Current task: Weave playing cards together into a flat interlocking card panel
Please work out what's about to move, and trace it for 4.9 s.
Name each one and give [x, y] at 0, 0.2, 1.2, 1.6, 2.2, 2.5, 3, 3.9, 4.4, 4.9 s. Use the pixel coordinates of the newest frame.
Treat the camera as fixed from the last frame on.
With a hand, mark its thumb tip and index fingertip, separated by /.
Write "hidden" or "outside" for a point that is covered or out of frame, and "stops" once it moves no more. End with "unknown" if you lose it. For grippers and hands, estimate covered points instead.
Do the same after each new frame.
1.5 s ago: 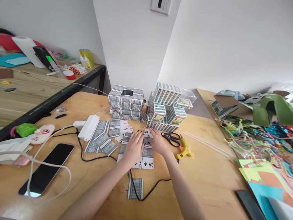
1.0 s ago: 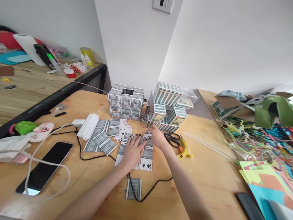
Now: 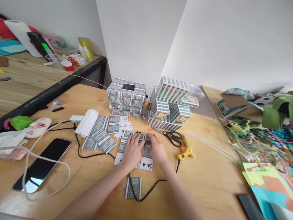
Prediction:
woven playing card panel: [136, 152] [136, 151] [135, 150] [135, 150] [138, 150] [138, 151] [139, 151] [141, 156] [141, 151] [142, 146]
left hand: [143, 145]/[146, 141] [143, 145]/[145, 140] [146, 145]/[149, 137] [147, 146]/[150, 139] [145, 142]/[151, 137] [141, 141]/[147, 134] [136, 130]/[137, 130] [135, 133]/[136, 135] [134, 134]/[135, 129] [131, 131]/[131, 126]
right hand: [153, 145]/[147, 135] [152, 146]/[148, 136] [154, 146]/[154, 135] [150, 146]/[147, 138] [154, 146]/[152, 134] [155, 142]/[156, 132] [152, 133]/[151, 134] [156, 138]/[153, 135] [158, 136]/[156, 132] [159, 137]/[156, 132]

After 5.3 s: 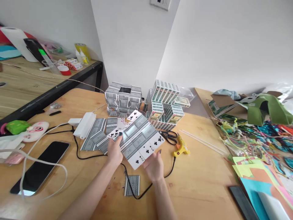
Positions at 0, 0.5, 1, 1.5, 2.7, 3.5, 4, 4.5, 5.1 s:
woven playing card panel: [137, 139] [138, 139] [139, 142] [137, 145] [138, 150] [136, 149] [135, 148] stops
left hand: [122, 134]/[120, 129] [122, 137]/[123, 134] [124, 145]/[123, 139] [128, 141]/[128, 141] [128, 136]/[128, 141] [140, 147]/[144, 140] [143, 146]/[145, 140] [144, 147]/[145, 140] [142, 147]/[145, 138]
right hand: [157, 150]/[145, 147] [139, 153]/[140, 149] [146, 149]/[146, 144] [146, 149]/[144, 146] [150, 139]/[148, 138] [151, 141]/[154, 131] [145, 148]/[154, 132] [145, 149]/[151, 131] [146, 149]/[147, 131]

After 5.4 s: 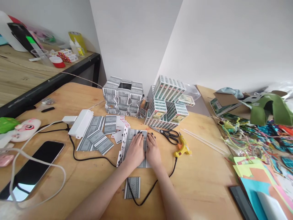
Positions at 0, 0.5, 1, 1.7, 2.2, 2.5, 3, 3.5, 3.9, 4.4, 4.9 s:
left hand: [140, 148]/[144, 137] [142, 148]/[146, 137] [141, 148]/[145, 138] [141, 148]/[146, 138] [142, 147]/[146, 137] [142, 147]/[147, 145] [139, 145]/[146, 144] [144, 146]/[148, 142] [144, 148]/[148, 143] [143, 143]/[147, 140] [143, 142]/[147, 138]
right hand: [150, 148]/[146, 136] [143, 143]/[142, 137] [154, 144]/[150, 137] [150, 152]/[149, 143] [145, 160]/[148, 141] [147, 158]/[149, 141] [147, 164]/[148, 147] [143, 165]/[145, 145] [141, 165]/[142, 143] [155, 155]/[154, 146] [149, 157]/[151, 152]

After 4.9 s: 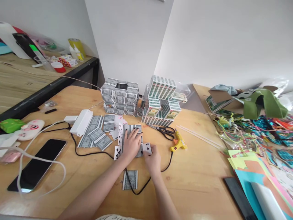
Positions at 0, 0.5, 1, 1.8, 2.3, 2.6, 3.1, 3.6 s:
woven playing card panel: [131, 142] [129, 138] [129, 137] [129, 136] [129, 136] [129, 136] stops
left hand: [140, 138]/[143, 134] [139, 150]/[144, 145] [137, 152]/[143, 146] [139, 151]/[144, 146] [138, 151]/[142, 143] [137, 151]/[142, 144] [136, 149]/[140, 139] [127, 141]/[129, 132]
right hand: [146, 151]/[148, 147] [148, 143]/[147, 140] [147, 143]/[149, 136] [145, 152]/[142, 140] [143, 155]/[143, 140] [144, 154]/[144, 140] [144, 152]/[143, 141] [145, 145]/[147, 137]

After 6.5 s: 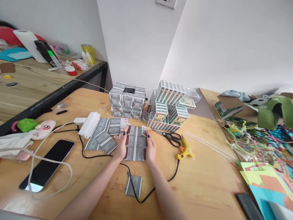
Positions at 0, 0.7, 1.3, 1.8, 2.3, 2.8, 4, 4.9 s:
woven playing card panel: [136, 144] [140, 144] [141, 147] [141, 147] [141, 147] [141, 147] [141, 147] [135, 137]
strip of joined playing cards: hidden hidden hidden hidden [138, 130] [160, 145] [150, 147] [157, 149]
stacked playing card strips: [97, 134] [97, 134] [97, 134] [100, 129] [129, 133] [131, 136] [117, 136] [117, 136]
single patterned playing card: [106, 142] [106, 142] [112, 140] [117, 142] hidden hidden hidden hidden
right hand: [148, 138]/[146, 132] [150, 144]/[154, 132] [158, 145]/[158, 140] [158, 147]/[157, 144] [157, 146]/[154, 144] [166, 143]/[161, 142] [153, 143]/[152, 136] [160, 145]/[159, 141]

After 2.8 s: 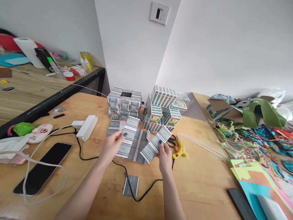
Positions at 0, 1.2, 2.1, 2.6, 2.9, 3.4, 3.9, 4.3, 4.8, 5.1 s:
woven playing card panel: [138, 147] [138, 147] [132, 138] [131, 141] stops
strip of joined playing cards: [156, 144] [146, 147] [153, 149] [152, 147] [156, 146] [154, 148] [153, 146] stops
stacked playing card strips: [128, 137] [115, 137] stops
left hand: [125, 136]/[126, 130] [147, 144]/[146, 136] [140, 142]/[146, 139] [140, 142]/[144, 137] [140, 143]/[144, 137] [142, 144]/[145, 137] stops
right hand: [161, 143]/[156, 142] [149, 143]/[148, 137] [156, 145]/[155, 142] [158, 148]/[154, 150] [160, 148]/[158, 148] [158, 139]/[157, 140] [156, 137]/[155, 134] [157, 137]/[157, 133] [155, 137]/[157, 130] [154, 137]/[157, 130]

